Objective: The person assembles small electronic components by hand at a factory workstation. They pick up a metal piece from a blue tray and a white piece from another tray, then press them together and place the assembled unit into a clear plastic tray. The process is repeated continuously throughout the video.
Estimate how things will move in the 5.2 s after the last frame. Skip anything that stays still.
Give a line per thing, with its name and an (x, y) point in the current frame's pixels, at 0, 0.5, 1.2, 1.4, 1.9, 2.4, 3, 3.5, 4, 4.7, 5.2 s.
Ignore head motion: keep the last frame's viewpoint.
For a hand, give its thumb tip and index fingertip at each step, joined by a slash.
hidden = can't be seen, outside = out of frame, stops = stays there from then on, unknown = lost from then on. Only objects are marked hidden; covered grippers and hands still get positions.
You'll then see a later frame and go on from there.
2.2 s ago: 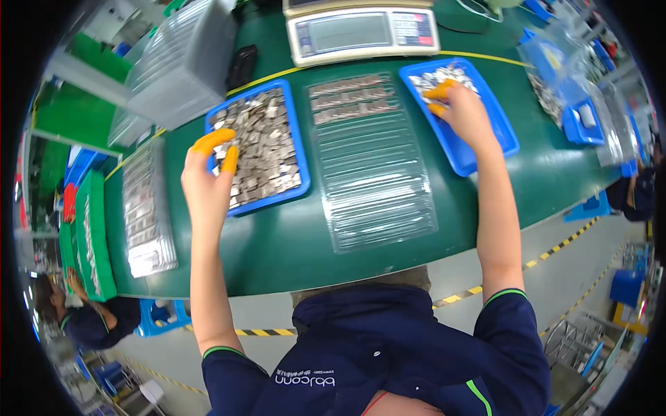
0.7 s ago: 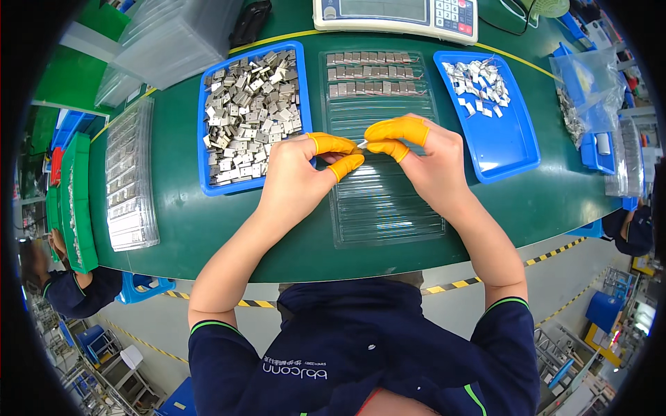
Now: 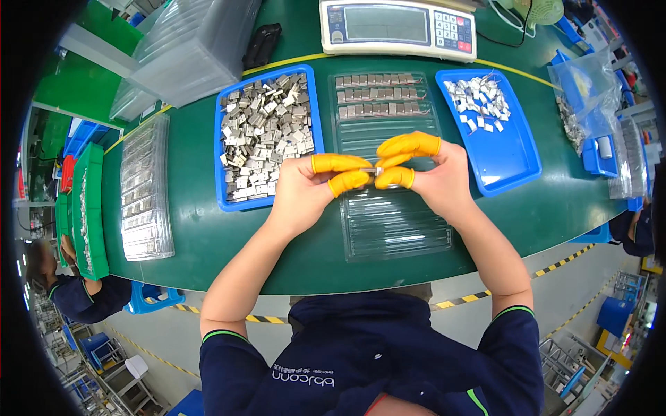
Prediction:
small metal shell: (367, 171) (370, 166) (345, 137) (346, 129) stops
left hand: (360, 179)/(364, 164) (362, 177)/(369, 164) (280, 122)/(290, 113) (286, 124)/(288, 116) (306, 142)/(294, 126) (302, 141)/(288, 126) (302, 141)/(290, 128) (298, 144)/(289, 124) (299, 138)/(296, 124) (289, 123)/(290, 110) (314, 136)/(319, 117)
right hand: (382, 181)/(384, 152) (378, 174)/(375, 158) (354, 138)/(354, 127) (369, 108)/(372, 83) unknown

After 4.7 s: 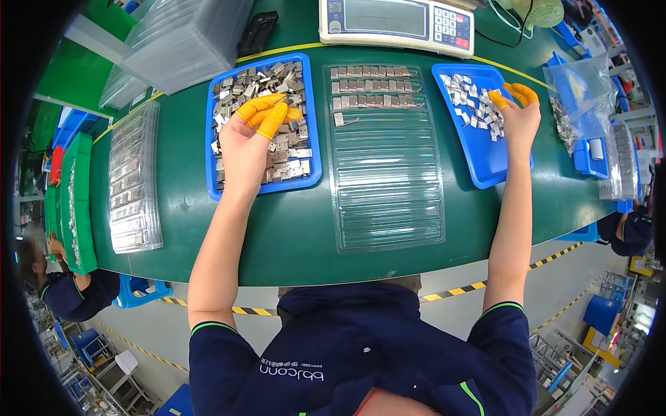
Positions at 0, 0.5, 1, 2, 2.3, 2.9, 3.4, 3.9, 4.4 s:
small metal shell: hidden (320, 113) (332, 126) (351, 153) (358, 167) (348, 117) stops
white wired insert: hidden (396, 101) (361, 136) (361, 155) (364, 167) hidden hidden hidden hidden
left hand: (282, 110)/(284, 97) (308, 123)/(313, 104) (324, 139)/(327, 121) (338, 155)/(340, 138) (343, 166)/(349, 152) (266, 112)/(265, 94) (285, 127)/(275, 112) (286, 119)/(281, 107) (288, 116)/(284, 100)
right hand: (495, 93)/(507, 85) (402, 111)/(404, 87) (369, 136)/(365, 124) (362, 164)/(359, 144) (362, 173)/(356, 156) (362, 117)/(363, 105) (449, 86)/(450, 73) (472, 114)/(474, 104) (478, 106)/(480, 96)

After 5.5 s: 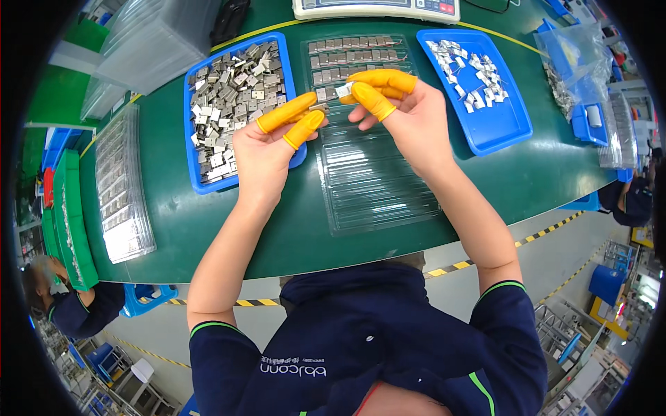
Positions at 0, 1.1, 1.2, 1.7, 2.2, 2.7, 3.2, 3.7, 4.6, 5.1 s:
small metal shell: (318, 106) (324, 113) (325, 114) (337, 150) (336, 90) stops
white wired insert: (343, 90) (332, 110) (330, 112) hidden hidden hidden hidden hidden hidden hidden
left hand: (314, 120)/(309, 98) (311, 123)/(315, 109) (314, 124)/(317, 110) (323, 155)/(328, 139) (286, 102)/(286, 85) (262, 92)/(262, 80) (269, 89)/(262, 74) (269, 97)/(260, 80) (332, 135)/(327, 112) (333, 140)/(330, 118)
right hand: (358, 95)/(351, 86) (346, 115)/(342, 101) (340, 121)/(337, 107) (342, 155)/(334, 136) (356, 95)/(356, 81) (353, 96)/(350, 86) (459, 66)/(458, 49) (457, 81)/(462, 75) (365, 122)/(366, 107) (366, 125)/(364, 111)

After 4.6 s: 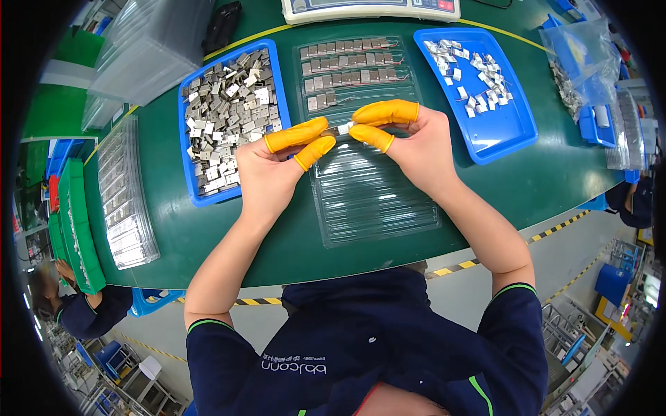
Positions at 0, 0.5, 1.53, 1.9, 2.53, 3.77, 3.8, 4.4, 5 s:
small metal shell: (332, 131) (333, 139) (373, 83) (343, 94) stops
white wired insert: hidden hidden hidden hidden hidden hidden hidden (437, 48) (342, 110)
left hand: (325, 147)/(319, 123) (326, 152)/(322, 129) (353, 161)/(318, 91) (357, 154)/(331, 94) (348, 145)/(326, 95) (242, 134)/(235, 85) (260, 96)/(251, 70) (247, 96)/(240, 84) (315, 128)/(310, 109)
right hand: (358, 133)/(359, 116) (359, 136)/(357, 120) (380, 99)/(375, 87) (363, 93)/(359, 85) (359, 103)/(352, 93) (455, 62)/(460, 53) (454, 58)/(460, 48) (443, 57)/(449, 47) (355, 109)/(348, 99)

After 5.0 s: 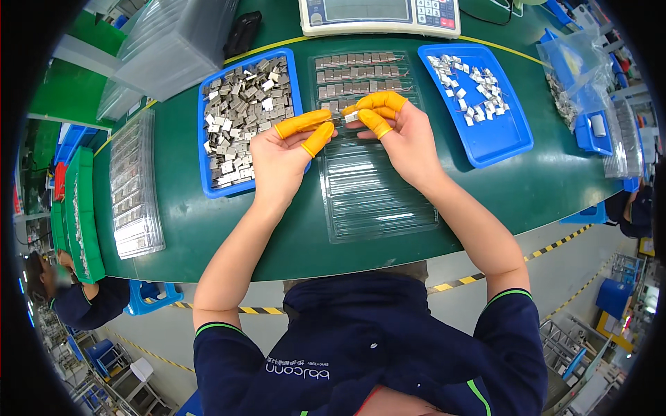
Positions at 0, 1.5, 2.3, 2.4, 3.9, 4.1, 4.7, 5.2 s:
small metal shell: (336, 118) (342, 139) (311, 107) (305, 103) (357, 106) stops
left hand: (327, 131)/(323, 114) (326, 143)/(334, 128) (301, 118)/(303, 105) (293, 114)/(293, 100) (391, 215)/(390, 168) (390, 201)/(389, 164) (263, 123)/(249, 119) (309, 122)/(306, 110)
right hand: (364, 116)/(358, 106) (349, 140)/(344, 128) (337, 153)/(337, 139) (335, 158)/(334, 143) (377, 114)/(371, 101) (387, 97)/(385, 82) (459, 100)/(460, 89) (404, 99)/(397, 78)

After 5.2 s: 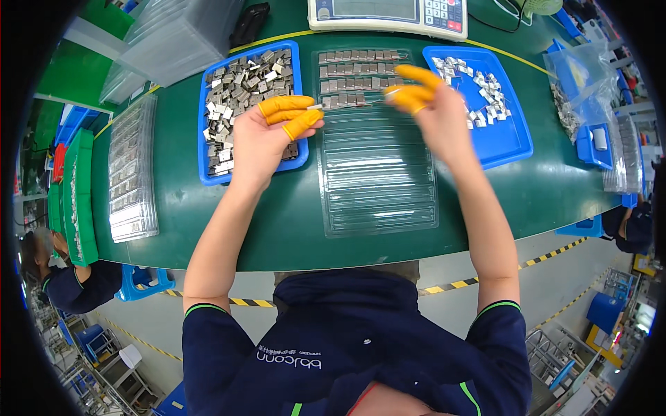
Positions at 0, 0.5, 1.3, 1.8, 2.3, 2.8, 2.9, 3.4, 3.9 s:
small metal shell: (315, 107) (337, 120) (358, 153) (363, 107) (342, 133) (340, 129) (339, 128) (387, 92) (370, 99)
white wired insert: (391, 93) (350, 119) (364, 153) hidden hidden hidden hidden hidden hidden
left hand: (311, 114)/(309, 101) (330, 129)/(326, 112) (335, 151)/(348, 142) (335, 127)/(348, 122) (338, 139)/(349, 155) (338, 137)/(350, 153) (334, 135)/(348, 153) (342, 142)/(358, 164) (295, 123)/(295, 110)
right hand: (408, 97)/(402, 77) (364, 121)/(358, 109) (364, 152)/(352, 141) (373, 118)/(371, 101) (367, 148)/(352, 121) (360, 140)/(358, 126) (357, 142)/(355, 129) (405, 92)/(395, 78) (406, 89)/(402, 76)

